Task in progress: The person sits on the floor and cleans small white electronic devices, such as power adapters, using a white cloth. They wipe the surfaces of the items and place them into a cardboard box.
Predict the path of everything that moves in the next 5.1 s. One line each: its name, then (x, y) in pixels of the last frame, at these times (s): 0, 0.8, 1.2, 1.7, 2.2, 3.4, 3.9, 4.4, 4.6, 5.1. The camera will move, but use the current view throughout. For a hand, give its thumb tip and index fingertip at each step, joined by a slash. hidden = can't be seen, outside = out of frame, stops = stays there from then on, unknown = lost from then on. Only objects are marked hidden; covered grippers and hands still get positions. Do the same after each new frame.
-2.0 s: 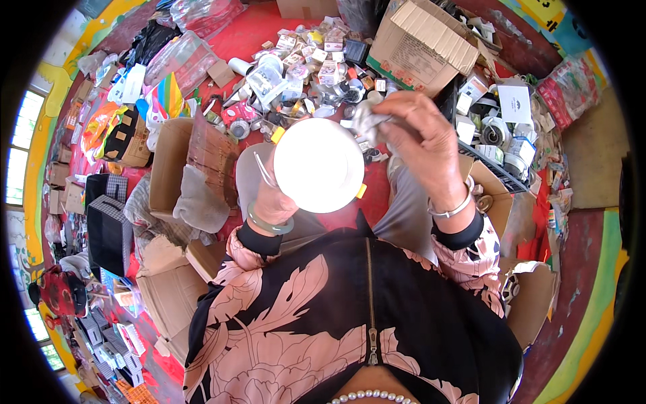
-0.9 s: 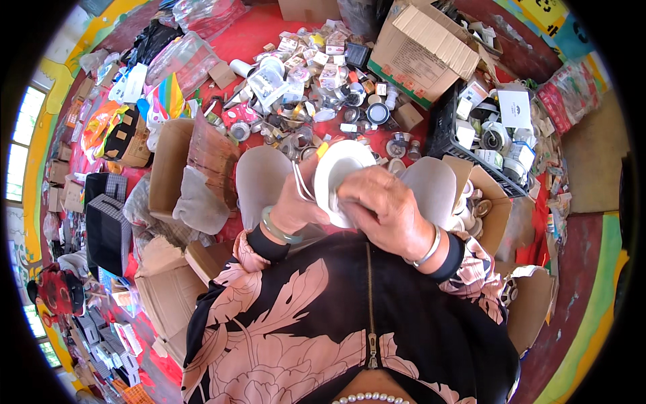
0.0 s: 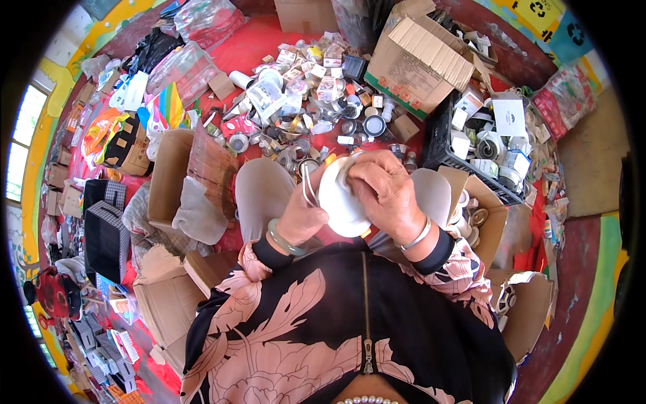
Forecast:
white round downlight with yellow clips: (345, 196) (332, 196) (402, 204) (503, 249) (431, 239) (436, 242) hidden hidden hidden hidden
small white wiping cloth: (348, 174) (353, 207) (422, 256) (488, 276) hidden hidden hidden (379, 177) (385, 181) (407, 173)
left hand: (322, 217)/(337, 160) (315, 215)/(325, 163) (385, 230)/(396, 161) (378, 176)/(387, 164) (345, 171)/(351, 168) (330, 173)/(335, 171) (277, 135)/(271, 128) (333, 165)/(330, 161) (343, 171)/(338, 168) (354, 163)/(350, 161)
right hand: (358, 180)/(356, 175) (366, 211)/(362, 207) (426, 222)/(411, 216) (500, 260)/(498, 259) (431, 249)/(428, 248) (428, 249)/(443, 244) (471, 190)/(469, 191) (377, 163)/(382, 167) (382, 170)/(388, 172) (408, 166)/(410, 165)

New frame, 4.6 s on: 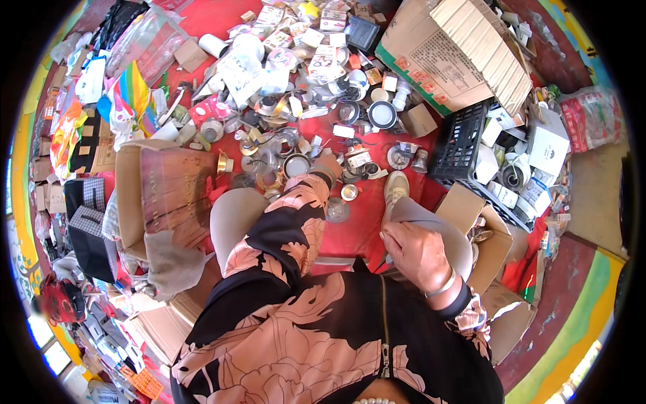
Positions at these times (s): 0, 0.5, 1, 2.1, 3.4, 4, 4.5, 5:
small white wiping cloth: (389, 252) (419, 248) (449, 232) (431, 264) (313, 292) (328, 311) (362, 295) (323, 312)
gold-rimmed downlight with black back: hidden (346, 154) (375, 136) (346, 285) (347, 262) (334, 273) (344, 294) (341, 272)
left hand: (338, 165)/(332, 159) (351, 154)/(347, 150) (358, 134)/(360, 132) (322, 303)/(348, 246) (311, 254)/(337, 246) (328, 262)/(347, 244) (327, 275)/(353, 264) (321, 257)/(351, 246)
right hand: (388, 235)/(395, 238) (423, 235)/(425, 234) (462, 198)/(453, 193) (459, 249)/(447, 242) (333, 312)/(306, 314) (339, 314)/(335, 321) (359, 303)/(361, 309) (337, 314)/(335, 322)

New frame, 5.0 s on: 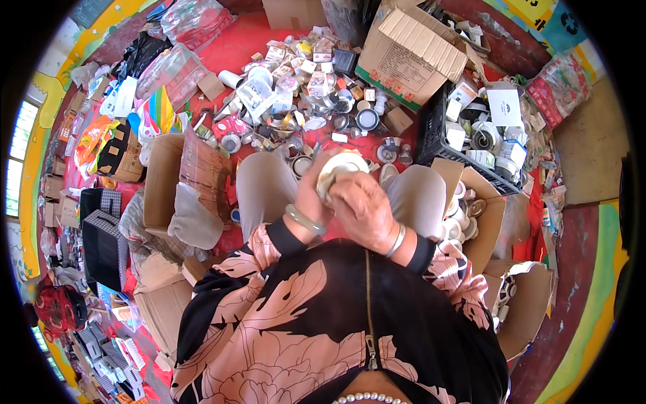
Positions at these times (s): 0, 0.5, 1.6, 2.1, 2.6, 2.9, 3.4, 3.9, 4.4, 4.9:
small white wiping cloth: (329, 184) (348, 156) (392, 152) (366, 172) (372, 159) (376, 160) (379, 151) (417, 134) (334, 178) (290, 129)
gold-rimmed downlight with black back: (341, 174) (334, 176) (326, 170) (321, 160) (344, 140) (356, 150) (362, 158) (329, 134) (312, 170) (270, 139)
left hand: (325, 157)/(345, 151) (321, 154)/(339, 144) (308, 149)/(330, 140) (301, 140)/(320, 133) (357, 161)/(338, 128) (361, 171)/(335, 128) (363, 178)/(351, 133) (307, 134)/(329, 135) (291, 163)/(318, 168) (176, 181)/(154, 188)
right hand: (341, 192)/(339, 187) (350, 177)/(346, 168) (401, 170)/(390, 164) (377, 174)/(371, 165) (384, 157)/(381, 141) (377, 163)/(381, 149) (378, 156)/(380, 142) (426, 141)/(425, 126) (341, 180)/(329, 165) (288, 135)/(283, 130)

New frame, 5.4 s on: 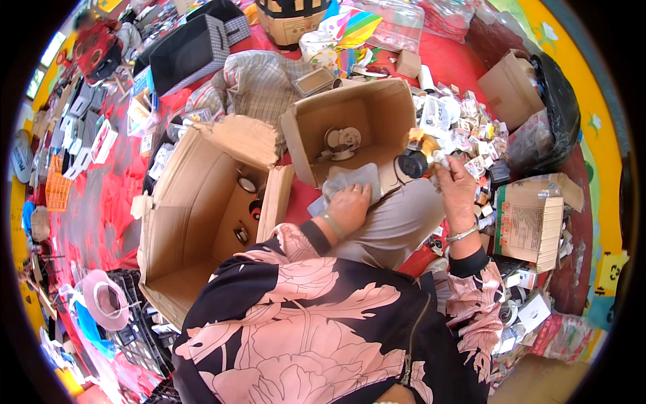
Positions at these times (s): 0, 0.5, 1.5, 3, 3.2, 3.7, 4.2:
small white wiping cloth: (440, 162) (437, 166) (446, 191) (462, 244) (461, 246) (455, 249) (452, 251)
gold-rimmed downlight with black back: (416, 159) (415, 166) (424, 181) (352, 186) (354, 185) (318, 128) hidden
open cardboard box with reddish printed side: (350, 133) (351, 134) (372, 141) stops
left hand: (362, 204)/(366, 186) (363, 199)/(367, 181) (402, 187)/(401, 154) (367, 191)/(342, 173) (368, 191)/(344, 171) (329, 131)/(321, 131) (329, 141)/(324, 138)
right hand: (436, 167)/(434, 158) (433, 172)/(428, 166) (441, 195)/(441, 185) (463, 253)/(469, 244) (462, 256)/(468, 246) (458, 258)/(463, 249) (454, 258)/(458, 248)

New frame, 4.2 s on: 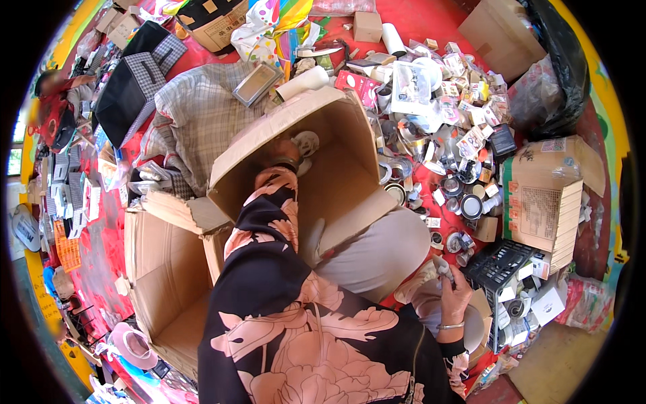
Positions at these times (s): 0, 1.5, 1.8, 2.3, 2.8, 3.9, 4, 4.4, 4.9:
small white wiping cloth: (442, 269) (446, 270) (456, 288) (461, 356) (462, 391) (460, 373) (459, 369) (469, 372) (466, 357)
white downlight with dangling driver box: (306, 142) (259, 115) (254, 107) (485, 256) (496, 370) (483, 366) (483, 363) (493, 366) (489, 351)
left hand: (290, 146)/(283, 144) (242, 142)/(241, 131) (230, 140)/(234, 125) (444, 257)/(461, 242) (471, 361)/(482, 369) (425, 274)/(434, 268) stops
right hand: (445, 277)/(449, 265) (449, 281)/(454, 271) (462, 288)/(463, 282) (479, 334)/(470, 333) (484, 382)/(482, 373) (471, 373)/(472, 370) (471, 370)/(472, 366) (480, 373)/(479, 370) (477, 358)/(476, 354)

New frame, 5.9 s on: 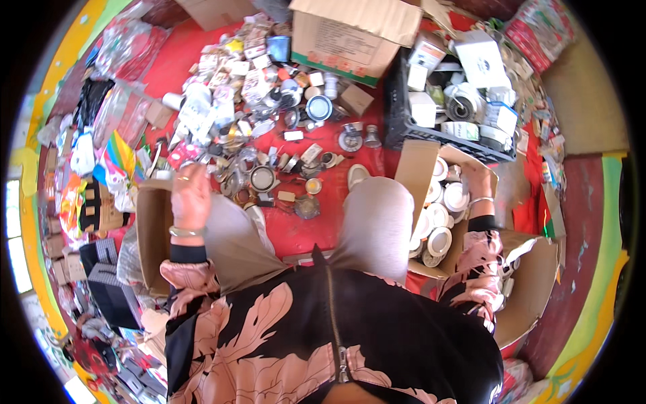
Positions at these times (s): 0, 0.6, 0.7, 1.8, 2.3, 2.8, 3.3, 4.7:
small white wiping cloth: hidden (324, 160) (323, 170) (342, 171) (343, 177) (332, 172) (342, 180) (324, 150)
open cardboard box with reddish printed side: (156, 234) (152, 238) (149, 240) (152, 255) (156, 253) (152, 242) (159, 242) (159, 242)
silver round downlight: hidden (187, 170) (187, 170) (187, 170) (187, 170) (187, 170) (187, 170) (193, 157)
left hand: (203, 177)/(203, 167) (168, 252)/(165, 250) (160, 258)/(157, 258) (150, 274)/(150, 274) (165, 284)/(163, 283) (158, 248)/(157, 245) (196, 215)/(196, 221) (193, 157)/(189, 158)
right hand: (465, 165)/(464, 166) (303, 140)/(303, 138) (304, 152)/(307, 147) (323, 152)/(322, 152) (324, 155)/(324, 154) (314, 153)/(312, 152) (326, 158)/(326, 157) (316, 136)/(314, 134)

